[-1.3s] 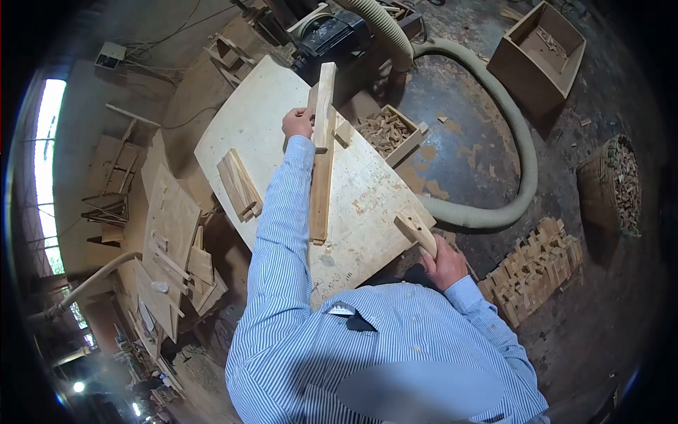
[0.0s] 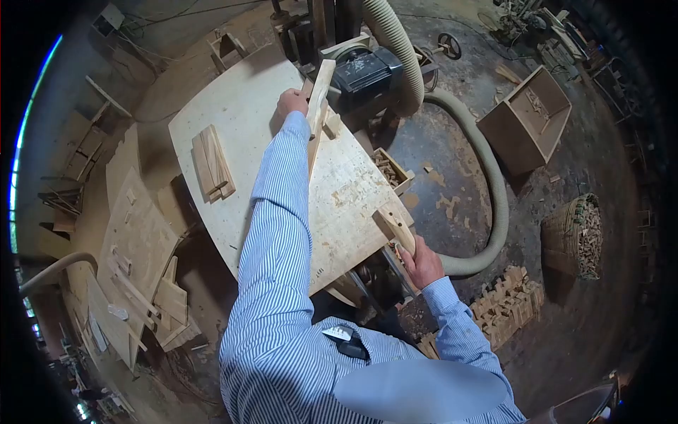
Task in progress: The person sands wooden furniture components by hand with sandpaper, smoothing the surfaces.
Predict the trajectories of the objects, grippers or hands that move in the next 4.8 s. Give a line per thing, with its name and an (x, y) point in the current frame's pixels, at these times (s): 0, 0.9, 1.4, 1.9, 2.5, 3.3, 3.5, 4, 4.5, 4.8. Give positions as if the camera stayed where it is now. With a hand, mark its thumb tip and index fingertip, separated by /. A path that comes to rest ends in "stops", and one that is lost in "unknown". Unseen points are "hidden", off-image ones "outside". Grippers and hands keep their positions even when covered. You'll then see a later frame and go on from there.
sliding wooden saw table with fence and handle: (286, 170) (283, 157) (271, 141) (271, 141) (271, 141) (291, 168) (290, 173) (288, 175) (285, 177) (281, 181)
small wooden block: (306, 90) (325, 111) (358, 127) (345, 98) (336, 110) (333, 105) (332, 106) (332, 109) (332, 115) (332, 115)
left hand: (305, 92)/(303, 94) (310, 115)/(314, 115) (334, 127)/(341, 133) (327, 129)/(315, 110) (338, 134)/(329, 111) (340, 134)/(327, 112) (337, 134)/(326, 112) (336, 136)/(325, 114) (338, 135)/(327, 114) (336, 142)/(321, 117)
right hand: (403, 248)/(413, 241) (402, 210)/(409, 177) (355, 132)/(358, 121) (345, 93)/(349, 90) (334, 104)/(340, 103) (425, 284)/(440, 260) (425, 277)/(434, 260) (422, 271)/(429, 257) (424, 275)/(431, 264) (429, 276)/(439, 261)

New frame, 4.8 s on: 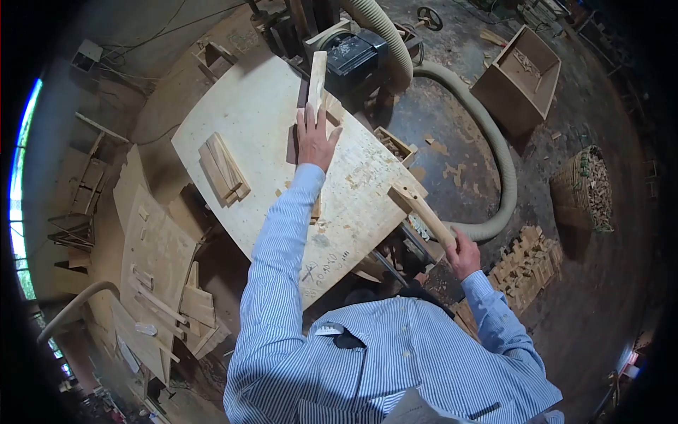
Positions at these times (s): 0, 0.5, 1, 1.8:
small wooden block: (333, 105) (336, 103) (356, 86) hidden
left hand: (341, 130)/(323, 108) (335, 132)/(307, 116) (336, 131)/(308, 112) (339, 130)/(313, 112)
right hand: (448, 244)/(455, 229) (341, 100)/(349, 98) (353, 86)/(356, 86) (482, 104)/(476, 105)

